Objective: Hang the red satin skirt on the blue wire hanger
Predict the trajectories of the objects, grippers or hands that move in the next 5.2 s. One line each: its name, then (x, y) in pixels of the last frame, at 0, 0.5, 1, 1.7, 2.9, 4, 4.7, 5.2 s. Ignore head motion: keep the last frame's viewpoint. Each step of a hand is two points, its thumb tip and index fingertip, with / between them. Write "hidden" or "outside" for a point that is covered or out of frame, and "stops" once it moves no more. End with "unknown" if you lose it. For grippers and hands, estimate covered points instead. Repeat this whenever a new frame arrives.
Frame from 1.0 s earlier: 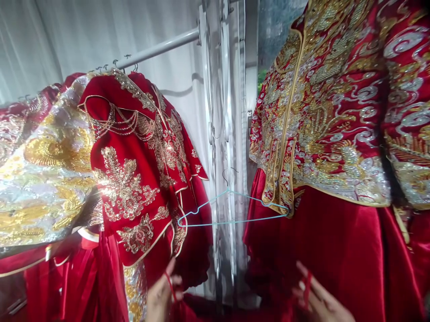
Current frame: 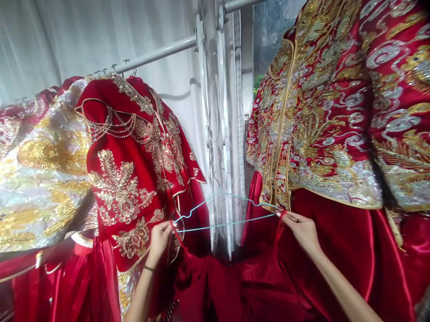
red satin skirt: (232, 288) (232, 295) (232, 300) (237, 304) (240, 305) outside outside outside
left hand: (175, 224)/(176, 229) (172, 227)/(174, 232) (176, 232)/(178, 236) (183, 235)/(183, 243) (185, 240)/(186, 227) (165, 302)/(177, 286) (187, 307)/(179, 305) (176, 272)/(179, 276)
right hand: (278, 214)/(279, 210) (289, 214)/(283, 210) (271, 211)/(268, 210) (268, 207)/(266, 210) (274, 229)/(271, 213) (326, 311)/(319, 297) (314, 306)/(303, 286) (320, 309)/(310, 293)

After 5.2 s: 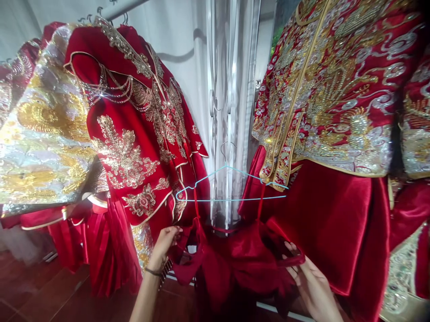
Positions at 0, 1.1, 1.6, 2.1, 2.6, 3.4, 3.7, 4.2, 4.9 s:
red satin skirt: (232, 271) (232, 274) (232, 272) (234, 260) (231, 242) (231, 239) (231, 244) (225, 247) (225, 258)
left hand: (179, 229)/(182, 231) (180, 263)/(178, 259) (189, 249)/(187, 235) (184, 215)/(183, 213) (177, 194)/(176, 191) (196, 189)/(194, 193) (193, 191)/(192, 195) (181, 198)/(183, 188) (182, 181)/(185, 177)
right hand: (298, 255)/(292, 245) (290, 256)/(288, 247) (281, 249)/(280, 237) (277, 220)/(274, 214) (288, 189)/(288, 185) (265, 183)/(266, 185) (267, 189)/(267, 186) (203, 186)/(198, 180) (193, 192)/(196, 193)

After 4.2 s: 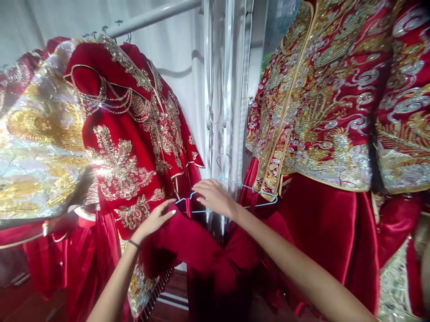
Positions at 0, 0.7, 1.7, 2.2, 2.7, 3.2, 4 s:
red satin skirt: (222, 264) (222, 277) (222, 272) (224, 269) (228, 260) (234, 262) (234, 261)
left hand: (176, 210)/(178, 200) (178, 192)/(181, 189) (177, 204)/(177, 208) (189, 207)/(188, 205) (227, 201)/(227, 199) (261, 201)/(254, 207) (256, 205)/(255, 213)
right hand: (199, 197)/(194, 192) (189, 204)/(192, 205) (188, 204)/(191, 205) (191, 201)/(190, 202) (271, 207)/(277, 209) (280, 197)/(276, 196) (259, 202)/(260, 190)

